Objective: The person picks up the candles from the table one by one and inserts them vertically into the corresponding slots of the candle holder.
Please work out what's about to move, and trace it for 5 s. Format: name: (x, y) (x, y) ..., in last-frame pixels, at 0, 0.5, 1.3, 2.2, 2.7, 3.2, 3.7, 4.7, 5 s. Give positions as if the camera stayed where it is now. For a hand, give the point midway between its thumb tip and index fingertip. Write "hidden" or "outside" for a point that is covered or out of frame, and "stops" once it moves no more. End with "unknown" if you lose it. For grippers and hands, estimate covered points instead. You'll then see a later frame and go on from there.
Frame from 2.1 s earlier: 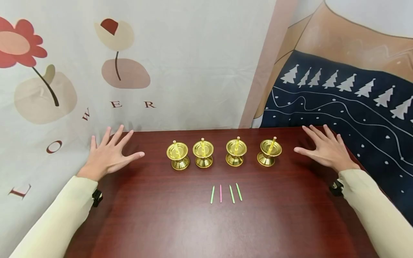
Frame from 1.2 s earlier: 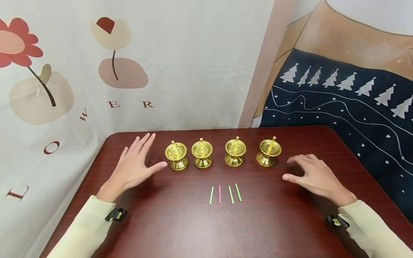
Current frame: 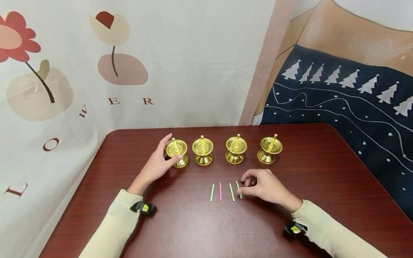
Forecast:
green candle: (239, 189) (239, 189) (239, 186) (241, 184) (236, 180) (225, 177) (211, 170) (183, 152) (179, 141)
right hand: (235, 188) (234, 191) (238, 191) (243, 189) (237, 187) (226, 183) (211, 177) (181, 158) (174, 147)

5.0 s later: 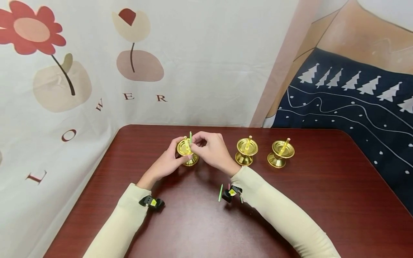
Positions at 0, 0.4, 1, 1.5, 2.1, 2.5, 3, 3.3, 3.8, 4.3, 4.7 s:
green candle: (190, 139) (188, 129) (186, 130) (185, 131) (185, 132) (180, 132) stops
left hand: (182, 147) (182, 147) (182, 147) (182, 147) (182, 147) (180, 147) (179, 147) (176, 145) (171, 133) (200, 149) (204, 147)
right hand: (186, 145) (182, 134) (179, 133) (179, 134) (180, 137) (188, 150) (212, 171) (216, 184) (216, 195) stops

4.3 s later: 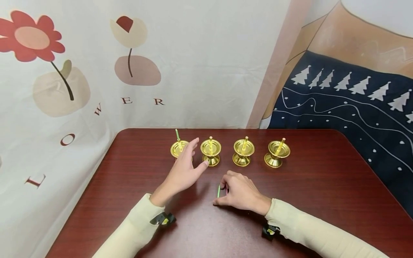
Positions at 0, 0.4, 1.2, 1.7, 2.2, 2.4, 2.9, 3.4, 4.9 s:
green candle: (219, 193) (216, 192) (215, 194) (215, 194) (221, 174) (220, 161) (216, 140) (213, 129) (210, 131)
left hand: (197, 150) (201, 149) (202, 148) (204, 148) stops
right hand: (213, 197) (213, 196) (213, 196) (215, 194) (221, 177) (219, 167) (212, 146) (207, 135) (205, 135)

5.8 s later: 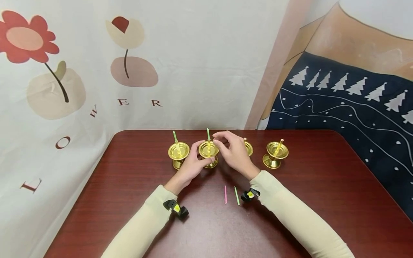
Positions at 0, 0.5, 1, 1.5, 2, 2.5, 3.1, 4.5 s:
gold candle holder: (246, 150) (246, 150) (246, 150) (246, 150) (246, 150) (246, 150) (243, 153) (239, 155)
left hand: (204, 150) (200, 150) (195, 150) (192, 151) (190, 164) (216, 170) (232, 153) (233, 152)
right hand: (208, 139) (221, 170) (221, 192) (220, 198) (222, 198) (224, 198) (225, 197) (233, 193)

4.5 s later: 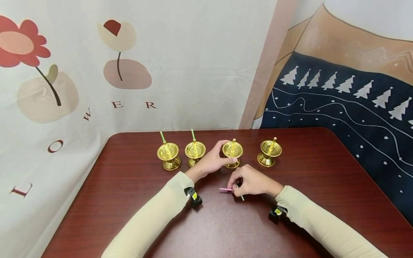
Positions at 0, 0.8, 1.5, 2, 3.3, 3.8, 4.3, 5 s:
pink candle: (226, 189) (234, 163) (233, 132) (232, 132) (231, 134) (231, 133) (226, 132) (226, 132)
gold candle holder: (232, 153) (229, 153) (227, 153) (227, 153) (227, 153) (227, 153) (225, 153) (223, 152)
left hand: (228, 151) (224, 150) (223, 150) (223, 150) (223, 150) (223, 150) (220, 149) (217, 148)
right hand: (228, 192) (229, 167) (226, 137) (225, 136) (224, 138) (224, 138) (232, 157) (236, 195)

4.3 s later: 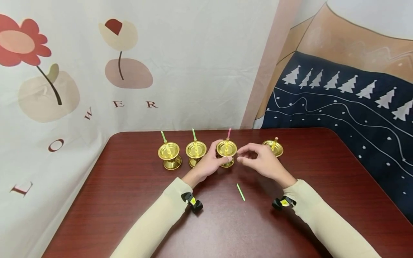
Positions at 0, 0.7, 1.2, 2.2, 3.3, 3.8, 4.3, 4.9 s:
green candle: (241, 192) (240, 190) (239, 190) (241, 194) (245, 195) (245, 197) (247, 197) (253, 182)
gold candle holder: (273, 150) (273, 150) (273, 150) (273, 150) (271, 152) (266, 153) (260, 154) (254, 152)
left hand: (221, 149) (219, 147) (217, 153) (248, 166) (267, 149) (261, 150) (255, 150) (249, 148)
right hand: (233, 157) (237, 195) (238, 196) (242, 197) (245, 198) (249, 196) (253, 198) (255, 185)

